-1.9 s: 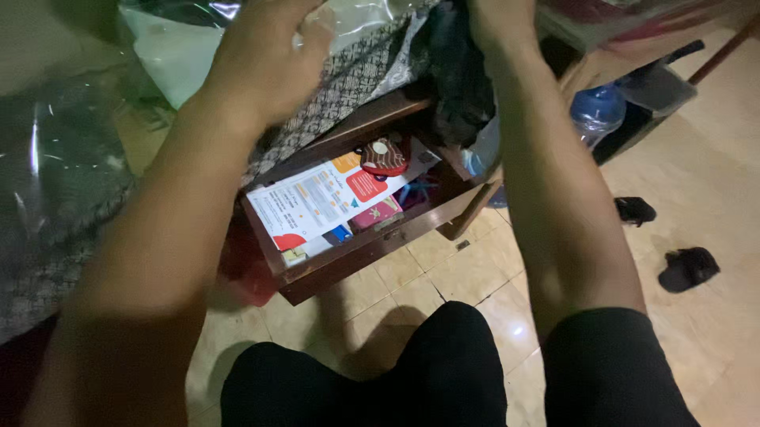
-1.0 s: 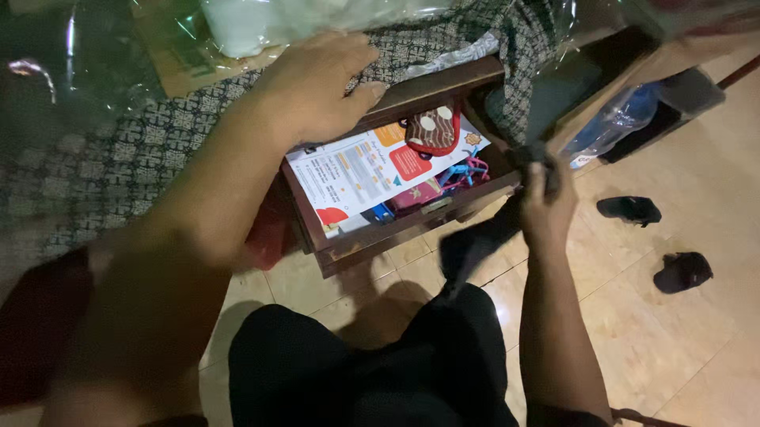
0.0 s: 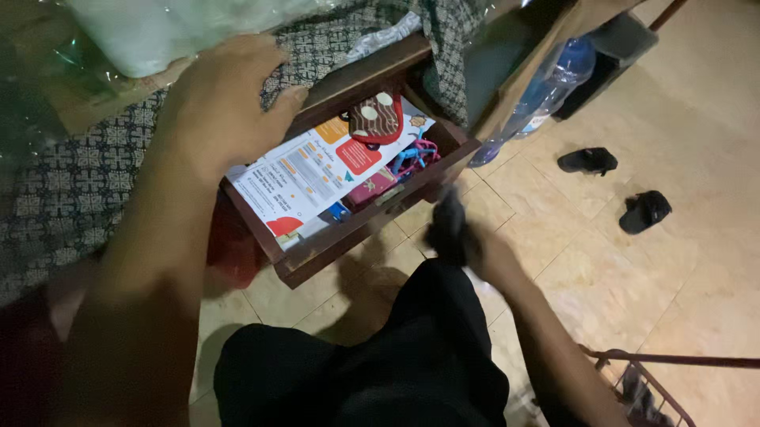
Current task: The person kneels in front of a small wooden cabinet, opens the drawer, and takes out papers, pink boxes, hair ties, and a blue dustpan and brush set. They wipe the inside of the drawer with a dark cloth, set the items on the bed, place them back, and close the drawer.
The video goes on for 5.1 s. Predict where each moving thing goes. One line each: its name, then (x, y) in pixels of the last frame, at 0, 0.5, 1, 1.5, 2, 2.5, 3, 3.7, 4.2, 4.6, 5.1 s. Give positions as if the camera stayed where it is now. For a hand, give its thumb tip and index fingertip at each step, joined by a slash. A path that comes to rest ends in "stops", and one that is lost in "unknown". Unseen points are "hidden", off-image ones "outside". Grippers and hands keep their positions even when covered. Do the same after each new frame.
dark cloth: (449, 231) (479, 283) stops
colorful paper flyers: (327, 170) (326, 167) (317, 138) (331, 136) (348, 171) (345, 166) (360, 168) (344, 154) (349, 151) (352, 160) (352, 160)
brown polka-dot pouch with red trim: (376, 119) (376, 119) (369, 107) (406, 90) (408, 113) (404, 112) (424, 124) (388, 107) (383, 130) stops
patterned tablecloth with clear plastic cover: (178, 119) (170, 129) (163, 129) (155, 141) (191, 123) (191, 123) (191, 123) (191, 123) (202, 115) (238, 83) (243, 94)
left hand: (298, 94)/(282, 51) (304, 92)/(284, 81) (300, 85)/(275, 76) (292, 63)/(270, 61) (370, 248)/(345, 189) (352, 247)/(334, 216) (362, 255)/(353, 239) (353, 214)/(355, 150) (386, 190)/(377, 156) (295, 174)/(283, 122) (188, 135)/(169, 109)
right hand: (466, 240)/(465, 223) (430, 153)/(413, 118) (396, 117)/(390, 101) (437, 111)/(428, 92) (448, 137)/(439, 124) (444, 157)/(429, 131) (458, 166)/(446, 141) (415, 157)/(389, 121) (467, 79)/(472, 61) (486, 44)/outside outside

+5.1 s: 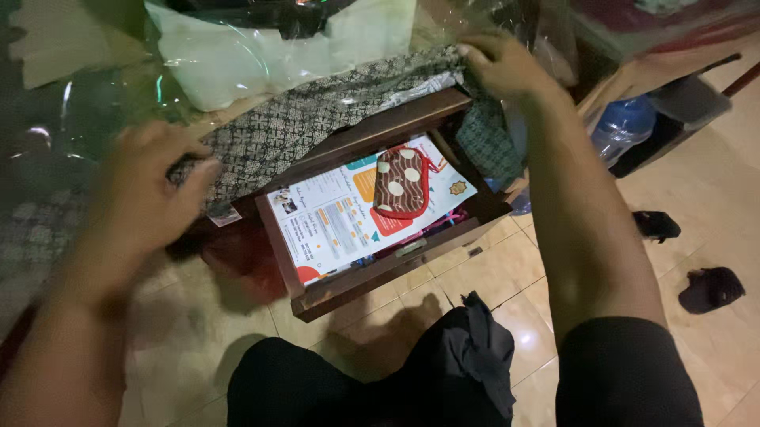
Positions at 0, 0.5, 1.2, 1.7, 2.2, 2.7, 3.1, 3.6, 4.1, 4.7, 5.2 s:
colorful paper flyers: (362, 211) (362, 211) (362, 211) (362, 211) (353, 192) (356, 280) (331, 298) (268, 355) (256, 368) (290, 351) (290, 335)
brown polka-dot pouch with red trim: (401, 181) (401, 181) (409, 156) (303, 258) (289, 268) (377, 357) hidden hidden hidden hidden hidden
pink cartoon pencil case: (365, 241) (365, 241) (365, 241) (365, 241) (365, 241) (365, 241) (365, 241) (359, 194) (361, 205) (419, 198) (326, 335)
patterned tablecloth with clear plastic cover: (279, 136) (270, 140) (229, 155) (213, 161) stops
left hand: (215, 172)/(206, 149) (173, 124)/(157, 127) (142, 113)/(144, 129) (301, 265)/(319, 247) (283, 282)/(291, 255) (363, 351)/(378, 321) (345, 367)/(346, 341) (260, 422)/(256, 375) outside/(227, 374) (268, 411)/(269, 364) (287, 379)/(295, 356)
right hand: (464, 51)/(464, 39) (489, 42)/(490, 46) (415, 188)/(414, 170) (372, 318)/(348, 297) (447, 188)/(432, 179) (483, 343)/(458, 314) outside/(377, 426) (378, 228)/(394, 181) (380, 228)/(381, 178) (484, 187)/(474, 176) (416, 347)/(403, 308)

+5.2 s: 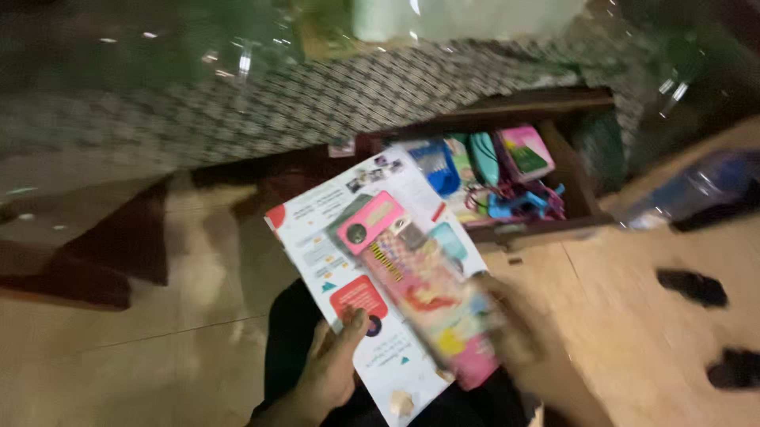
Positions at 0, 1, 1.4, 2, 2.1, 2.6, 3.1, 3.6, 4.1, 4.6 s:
colorful paper flyers: (374, 279) (202, 48) (236, 54) stops
pink cartoon pencil case: (416, 288) (210, 28) (214, 55) stops
pink Ultra Milk box: (524, 152) (524, 152) (524, 152) (510, 147) (514, 148) (542, 159) (605, 188) (331, 89) (275, 29) (262, 32)
left hand: (361, 317)/(367, 300) (177, 6)/(158, 11) unknown
right hand: (496, 325)/(490, 287) (448, 319)/(434, 297) (550, 179)/(561, 139) (493, 178)/(527, 134) (492, 176)/(522, 136) (577, 195)/(584, 157) (685, 271)/(710, 218) (435, 273)/(485, 202) (536, 208)/(543, 180) (537, 210)/(520, 188)

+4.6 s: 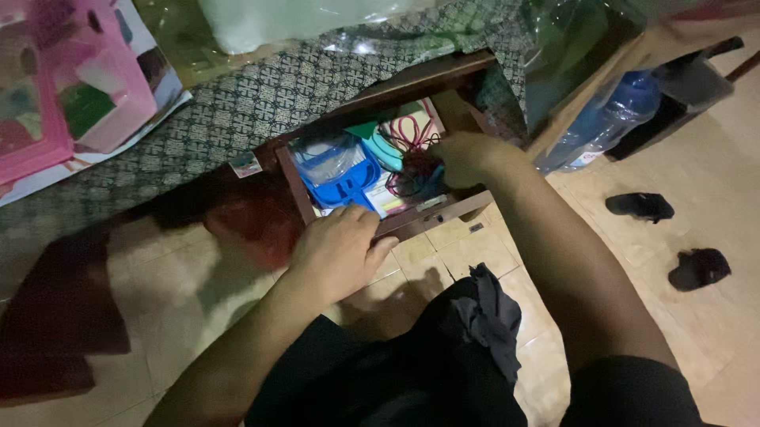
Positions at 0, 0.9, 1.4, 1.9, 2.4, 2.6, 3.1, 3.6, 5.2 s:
tangle of pink and blue cords with charger: (422, 164) (493, 112) (372, 175) (342, 160) (345, 150) (333, 147) (205, 151) (15, 28) outside
left hand: (395, 240)/(371, 221) (416, 241)/(386, 178) (355, 175)/(356, 157) (359, 168)/(360, 145) (352, 150)/(341, 129) (375, 163)/(351, 126) (306, 156)/(265, 118) outside (80, 177)/(66, 168)
right hand: (453, 176)/(435, 159) (519, 104)/(501, 97) (377, 236)/(371, 188) (388, 194)/(383, 169) (415, 110)/(406, 105) (407, 107)/(397, 97) (307, 119)/(292, 33) (391, 159)/(395, 139) (398, 162)/(406, 140)

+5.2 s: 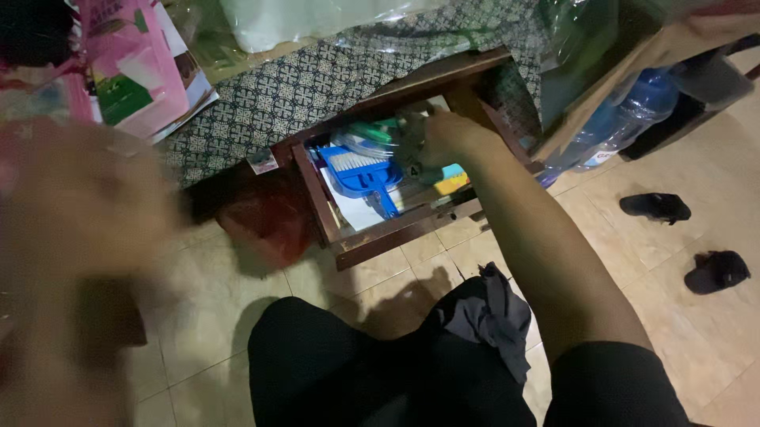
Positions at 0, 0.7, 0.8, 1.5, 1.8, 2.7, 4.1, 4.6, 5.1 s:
blue dustpan and brush set: (361, 170) (363, 167) (362, 165) (426, 159) (404, 184) (371, 143) (411, 102) (194, 14) (141, 12)
left hand: (114, 168)/(101, 159) (399, 252)/(382, 218) (399, 248)/(384, 215) (402, 235)/(381, 205) (384, 208)/(383, 186) (347, 182)/(356, 163) (371, 185)/(392, 169) (164, 61)/(142, 47) outside
right hand: (411, 159)/(419, 137) (390, 163)/(423, 153) (376, 198)/(396, 175) (483, 176)/(472, 159) (458, 229)/(441, 204) (431, 182)/(442, 132) (434, 173)/(437, 155) (389, 215)/(383, 180) (407, 234)/(400, 215)

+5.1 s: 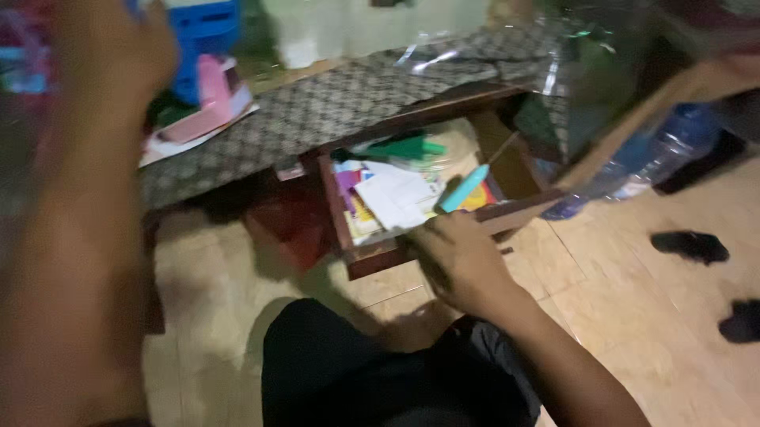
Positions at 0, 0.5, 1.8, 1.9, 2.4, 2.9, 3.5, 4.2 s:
blue dustpan and brush set: (196, 36) (185, 55) stops
wooden drawer: (433, 187) (433, 187) (443, 195) (446, 198) (447, 206) (440, 211) stops
green plastic bag: (398, 148) (398, 148) (398, 148) (398, 148) (398, 148) (370, 190) (417, 228) (438, 243)
crumpled clear plastic bag: hidden hidden hidden hidden hidden (372, 158) (372, 158) (396, 171)
left hand: outside (419, 248)/(407, 219) (442, 289)/(415, 279) (443, 300)/(419, 290) (450, 310)/(429, 302) (452, 312)/(427, 298) (440, 275)/(423, 223) (441, 271)/(420, 244)
right hand: (418, 253)/(412, 234) (445, 180)/(445, 120) (454, 279)/(465, 249) (463, 289)/(467, 254) (467, 239)/(474, 209) (404, 209)/(396, 172) (463, 264)/(437, 232) (438, 196)/(446, 192)

